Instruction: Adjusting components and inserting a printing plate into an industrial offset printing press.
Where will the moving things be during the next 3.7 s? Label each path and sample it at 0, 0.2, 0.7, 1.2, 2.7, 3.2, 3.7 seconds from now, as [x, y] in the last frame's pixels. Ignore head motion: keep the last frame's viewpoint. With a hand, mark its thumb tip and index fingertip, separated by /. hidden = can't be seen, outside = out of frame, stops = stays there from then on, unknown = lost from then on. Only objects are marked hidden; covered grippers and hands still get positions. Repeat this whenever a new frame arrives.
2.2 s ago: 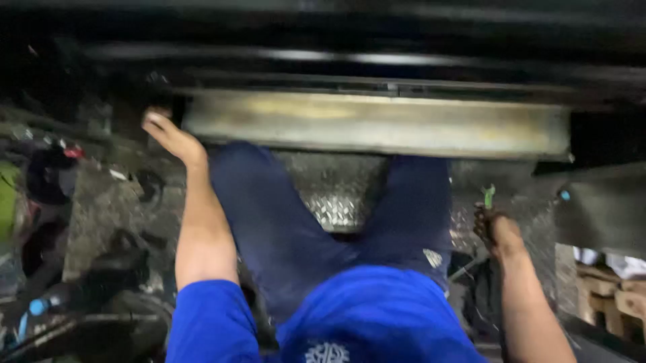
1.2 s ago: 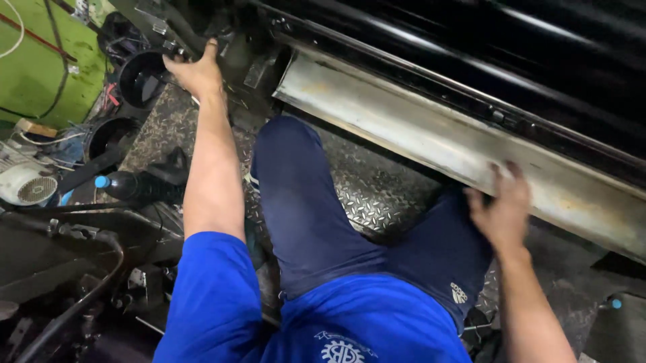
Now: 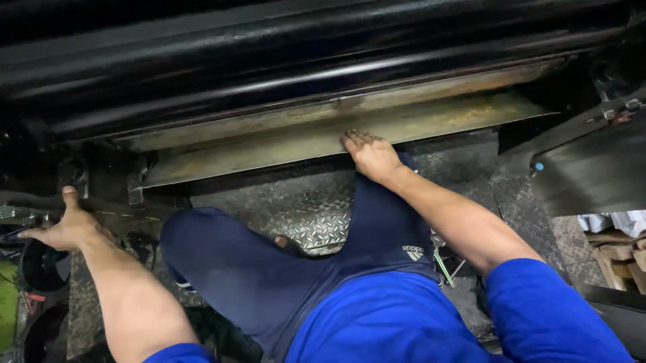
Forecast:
metal printing plate: [343, 137] [342, 138] [336, 143] [334, 144] stops
left hand: [69, 194]/[11, 235] [66, 192]/[10, 232] [65, 188]/[3, 226] [61, 184]/outside [54, 142]/outside unknown
right hand: [358, 151]/[346, 136] [358, 154]/[348, 142] [357, 160]/[349, 150] [357, 166]/[348, 156] [369, 179]/[355, 172] [376, 195]/[361, 178] [381, 187]/[366, 176]

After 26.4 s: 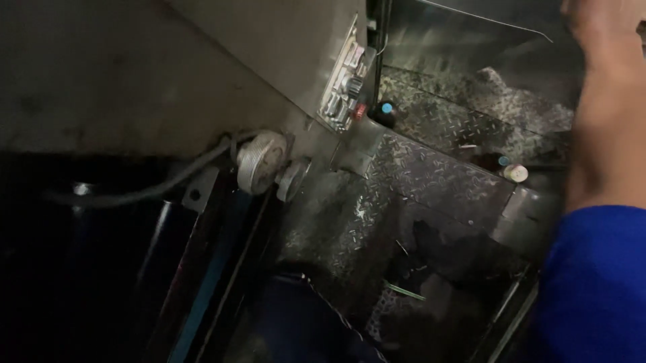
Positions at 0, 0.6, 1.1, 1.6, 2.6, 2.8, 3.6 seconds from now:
green-handled wrench: [406, 291] [406, 291] [406, 291] [391, 268] outside outside outside

